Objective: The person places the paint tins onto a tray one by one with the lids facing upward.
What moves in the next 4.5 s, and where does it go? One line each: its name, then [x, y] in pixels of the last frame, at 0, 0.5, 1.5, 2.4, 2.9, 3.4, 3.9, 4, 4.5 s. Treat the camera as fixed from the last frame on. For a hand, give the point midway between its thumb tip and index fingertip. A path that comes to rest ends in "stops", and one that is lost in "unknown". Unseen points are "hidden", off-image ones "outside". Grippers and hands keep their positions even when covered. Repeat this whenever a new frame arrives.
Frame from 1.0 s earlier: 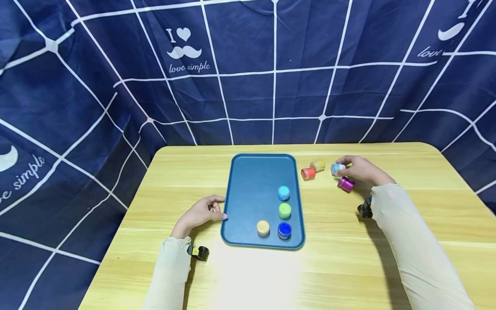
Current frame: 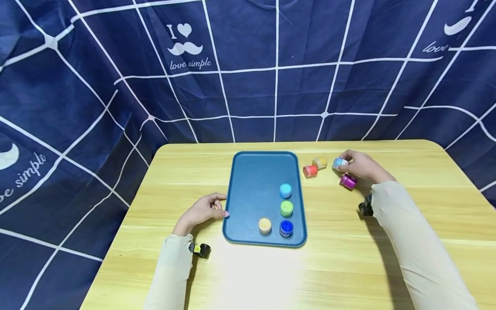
light blue paint tin: [339, 164] [342, 161] [318, 152] [292, 168] [288, 175] stops
right hand: [346, 164] [350, 161] [328, 151] [301, 167] [298, 174] [296, 175] [298, 172] [300, 172] [325, 163]

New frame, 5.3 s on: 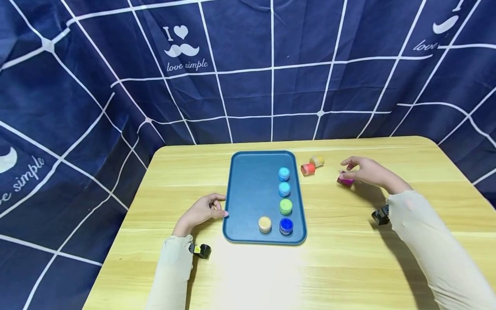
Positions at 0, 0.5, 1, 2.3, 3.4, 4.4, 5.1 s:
magenta paint tin: [345, 180] [344, 178] [344, 178] [340, 173] [304, 160] [276, 168] [265, 171]
right hand: [349, 171] [352, 176] [351, 178] [348, 173] [315, 160] [285, 166] [274, 169]

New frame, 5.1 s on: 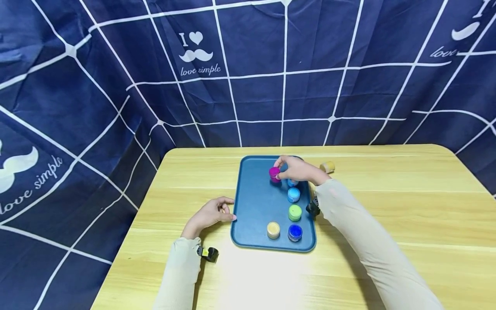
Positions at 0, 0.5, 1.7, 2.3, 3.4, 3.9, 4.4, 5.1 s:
red paint tin: [319, 175] [319, 175] [319, 175] [319, 175] [316, 173] [316, 173] [319, 170] [309, 168]
right hand: [284, 173] [280, 176] [282, 176] [306, 165] [325, 178] [325, 178] [326, 172] [316, 169]

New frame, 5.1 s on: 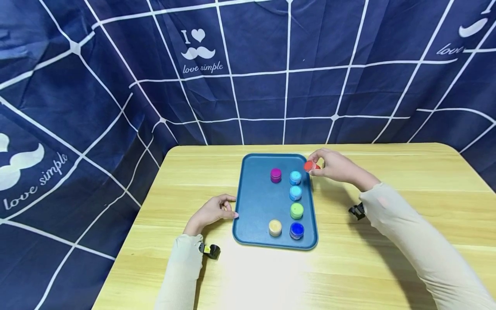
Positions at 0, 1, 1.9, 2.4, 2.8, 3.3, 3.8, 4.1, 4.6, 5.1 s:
red paint tin: [311, 167] [278, 184] [274, 191] stops
right hand: [318, 168] [286, 185] [283, 192] [285, 189] [284, 190] [289, 179] [314, 160] [322, 162] [330, 166] [334, 167]

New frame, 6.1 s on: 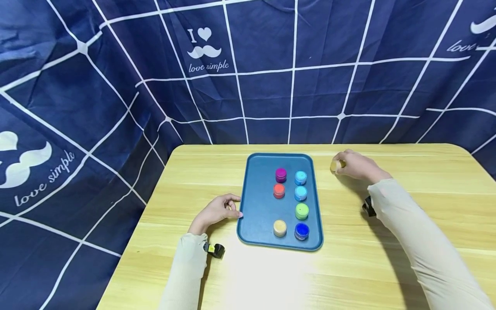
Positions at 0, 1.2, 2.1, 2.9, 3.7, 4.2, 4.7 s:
yellow paint tin: [336, 165] [340, 164] [314, 176] [292, 198] [280, 205] stops
right hand: [344, 166] [346, 166] [320, 179] [298, 200] [287, 208] stops

